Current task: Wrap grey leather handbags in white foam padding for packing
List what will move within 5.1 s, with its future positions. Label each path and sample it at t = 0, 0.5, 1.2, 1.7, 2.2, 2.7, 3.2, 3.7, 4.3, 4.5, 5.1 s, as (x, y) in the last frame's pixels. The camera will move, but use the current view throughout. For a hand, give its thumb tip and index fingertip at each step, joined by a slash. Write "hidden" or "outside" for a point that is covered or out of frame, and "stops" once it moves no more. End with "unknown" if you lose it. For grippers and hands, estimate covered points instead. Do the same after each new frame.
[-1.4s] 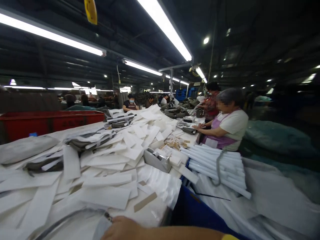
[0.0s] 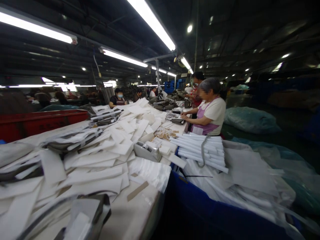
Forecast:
translucent wrapping strip: hidden (139, 172) (136, 190) outside outside outside outside outside outside outside outside

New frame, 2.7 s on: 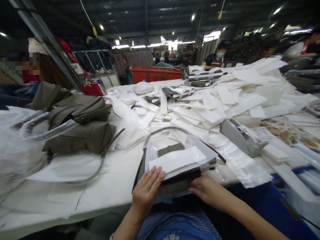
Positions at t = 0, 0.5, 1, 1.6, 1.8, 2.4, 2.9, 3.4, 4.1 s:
grey leather handbag: (175, 160) (173, 167) (171, 165) (172, 166) (174, 167) (178, 165) (179, 167) (179, 166) (177, 161)
white foam pad: (175, 161) (175, 171) (174, 167) (176, 169) (179, 172) (188, 168) (183, 171) (182, 169) (181, 163)
translucent wrapping strip: (167, 192) (157, 149) (159, 145) (159, 147) (158, 146) (160, 176) (166, 185) (163, 185) (160, 181)
left hand: (157, 182)/(164, 173) (159, 187)/(167, 178) (153, 184)/(166, 173) (163, 188)/(170, 178) (165, 190)/(173, 181) (165, 189)/(171, 180) (165, 190)/(166, 178) (161, 189)/(167, 177) (163, 182)/(164, 168)
right hand: (189, 183)/(188, 188) (157, 147)/(159, 144) (154, 143)/(157, 143) (156, 143)/(155, 144) (152, 136)/(152, 138) (164, 174)/(155, 176) (171, 189)/(162, 190) (171, 202)/(164, 193) (168, 179)/(160, 166)

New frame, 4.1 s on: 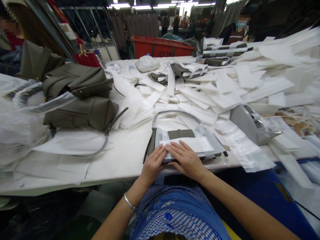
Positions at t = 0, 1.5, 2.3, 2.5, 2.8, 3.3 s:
translucent wrapping strip: (164, 160) (160, 179) (168, 188) (169, 178) (167, 155) (167, 149)
left hand: (167, 161)/(169, 149) (163, 160)/(171, 152) (163, 160)/(171, 153) (164, 161)/(171, 153) (163, 160)/(168, 155) (160, 158)/(166, 151)
right hand: (172, 159)/(165, 147) (169, 179)/(161, 175) (173, 193)/(164, 193) (175, 175)/(165, 177) (170, 150)/(165, 151) (164, 144)/(166, 146)

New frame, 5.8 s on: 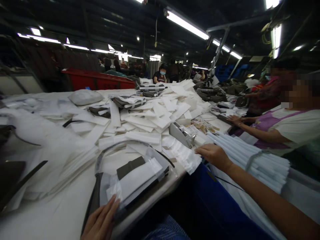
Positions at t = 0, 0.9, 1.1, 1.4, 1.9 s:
right hand: (197, 153)/(195, 154) (115, 189)/(117, 187) (114, 190)/(116, 184) (113, 188)/(117, 174) (112, 194)/(104, 170)

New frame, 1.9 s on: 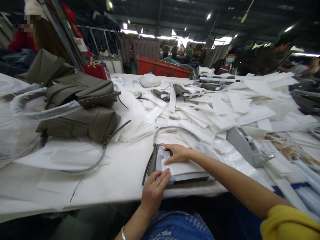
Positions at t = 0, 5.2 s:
grey leather handbag: (181, 164) (171, 154)
left hand: (165, 181)/(171, 173) (195, 238)/(189, 221)
right hand: (166, 166)/(160, 144) (186, 198)/(182, 190)

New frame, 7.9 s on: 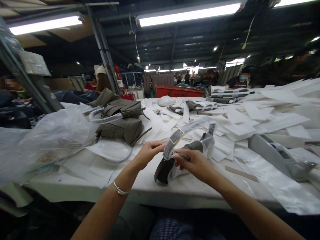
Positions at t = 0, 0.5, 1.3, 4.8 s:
small hang tag with string: (179, 157) (178, 158) (164, 153) hidden
left hand: (169, 146)/(172, 148) (154, 142)/(155, 148) (157, 152)/(160, 147) unknown
right hand: (175, 155)/(171, 157) (178, 162)/(173, 158) (166, 152)/(158, 148) (275, 135)/(279, 134)

